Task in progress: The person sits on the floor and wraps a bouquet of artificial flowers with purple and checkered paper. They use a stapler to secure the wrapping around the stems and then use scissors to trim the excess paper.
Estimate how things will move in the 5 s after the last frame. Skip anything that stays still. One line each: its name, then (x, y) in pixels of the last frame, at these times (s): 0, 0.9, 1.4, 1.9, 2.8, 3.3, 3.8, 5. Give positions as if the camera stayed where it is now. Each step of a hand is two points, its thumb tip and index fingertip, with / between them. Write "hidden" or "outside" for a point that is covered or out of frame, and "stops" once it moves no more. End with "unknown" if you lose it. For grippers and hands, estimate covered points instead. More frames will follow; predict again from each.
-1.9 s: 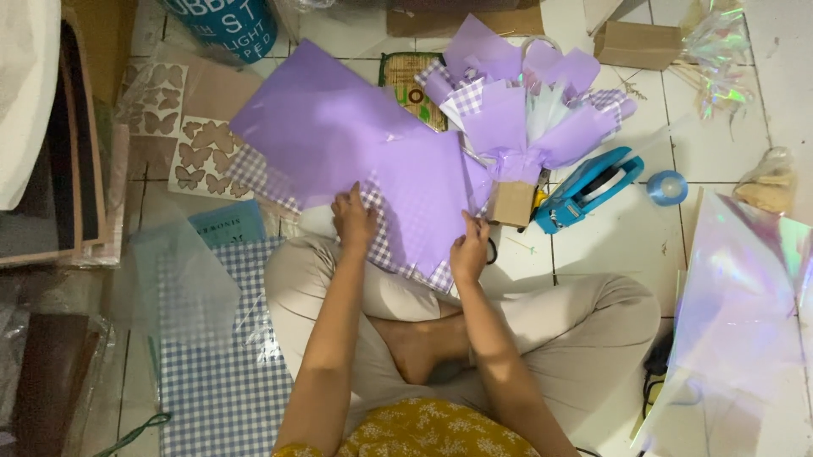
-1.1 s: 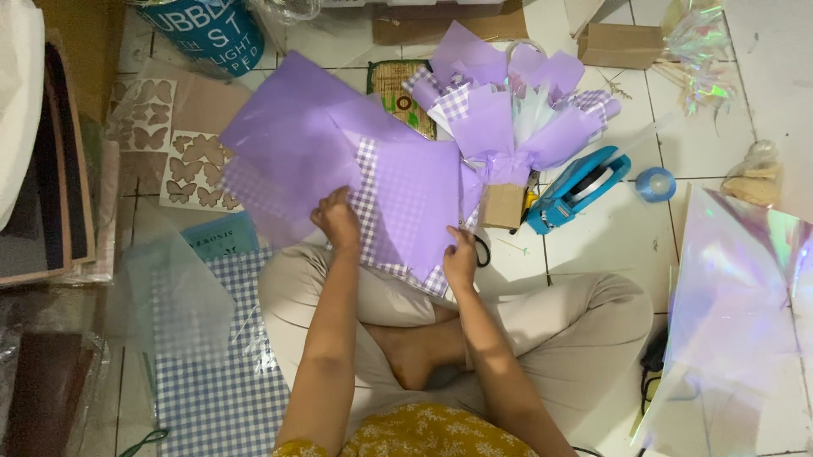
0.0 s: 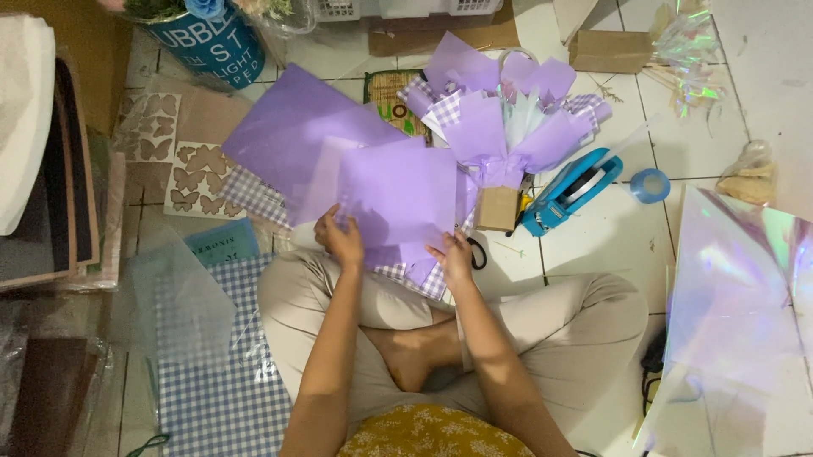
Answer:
translucent purple paper square: (399, 196) (404, 195) (402, 200) (412, 199) (410, 197) (401, 187) (371, 165) (335, 130)
translucent purple paper square: (404, 216) (406, 207) (406, 211) (415, 207) (414, 204) (408, 208) (405, 220) (408, 170)
left hand: (351, 219)/(339, 209) (379, 244)/(357, 211) (355, 230)/(355, 201) (366, 239)/(364, 211) (368, 233)/(371, 207) (361, 226)/(367, 206) (344, 219)/(345, 195) (342, 201)/(326, 175)
right hand: (446, 233)/(444, 228) (409, 258)/(410, 253) (445, 239)/(448, 245) (456, 240)/(458, 243) (453, 235)/(454, 240) (453, 232)/(457, 228) (434, 254)/(440, 217) (445, 227)/(447, 211)

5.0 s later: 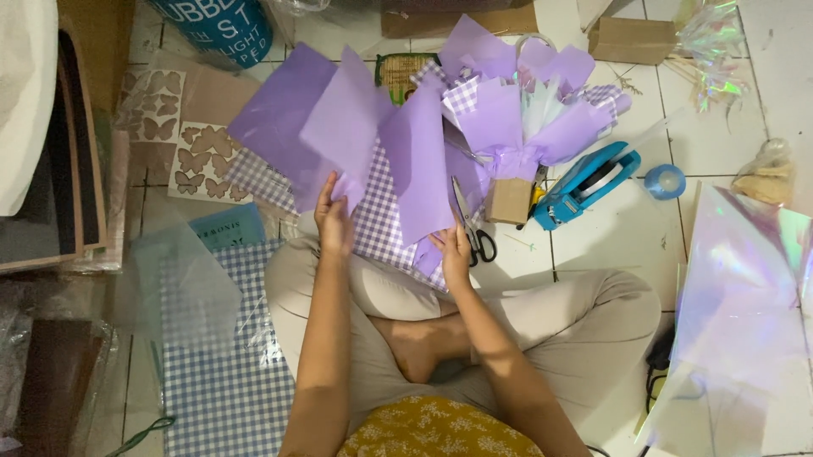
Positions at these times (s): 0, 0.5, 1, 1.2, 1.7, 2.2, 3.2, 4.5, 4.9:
black-handled scissors: (470, 227) (470, 227) (470, 227) (470, 227) (470, 227) (470, 227) (470, 227) (483, 230) (468, 248)
translucent purple paper square: (343, 124) (380, 135) (385, 177) (383, 177) (387, 180) (391, 185) (374, 186) stops
translucent purple paper square: (417, 168) (429, 189) (444, 197) (454, 191) (457, 191) (460, 196) (451, 197) stops
left hand: (348, 199)/(332, 171) (361, 202)/(351, 177) (365, 222)/(371, 204) (357, 224)/(365, 205) (356, 225)/(363, 206) (411, 233)/(406, 194) (387, 237)/(392, 213) (397, 239)/(406, 211) (399, 240)/(408, 210)
right hand: (454, 228)/(455, 210) (418, 245)/(411, 225) (428, 237)/(431, 218) (441, 231)/(447, 210) (448, 220)/(461, 206) (449, 224)/(450, 228) (468, 236)/(474, 221) (458, 246)/(465, 236) (463, 255)/(477, 242)

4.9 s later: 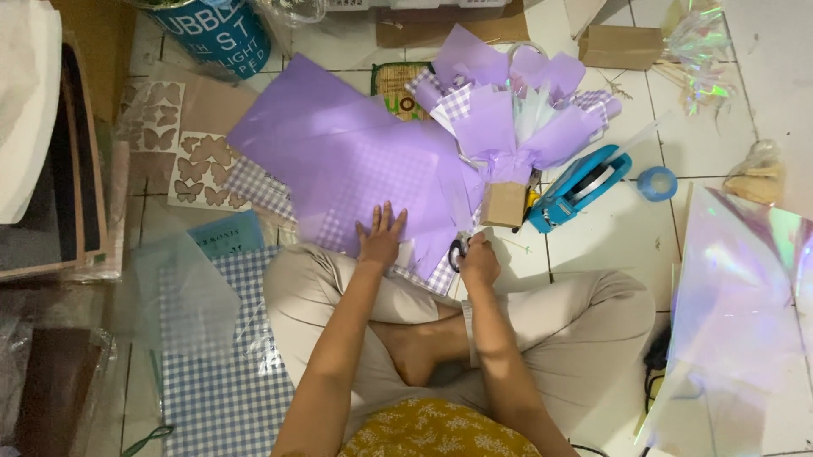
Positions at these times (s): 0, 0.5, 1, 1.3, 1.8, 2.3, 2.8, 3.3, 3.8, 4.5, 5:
black-handled scissors: (459, 241) (462, 264) (435, 270) (430, 258) (424, 249) (426, 248) (428, 249) (430, 248) (430, 250) (427, 243) (430, 242)
right hand: (460, 256)/(473, 244) (461, 280)/(464, 280) (444, 265)/(430, 299) (431, 256)/(429, 287) (423, 248)/(427, 276) (423, 249)/(428, 275) (424, 250)/(428, 275) (424, 249)/(429, 274) (424, 253)/(430, 276) (422, 247)/(429, 269) (425, 245)/(430, 268)

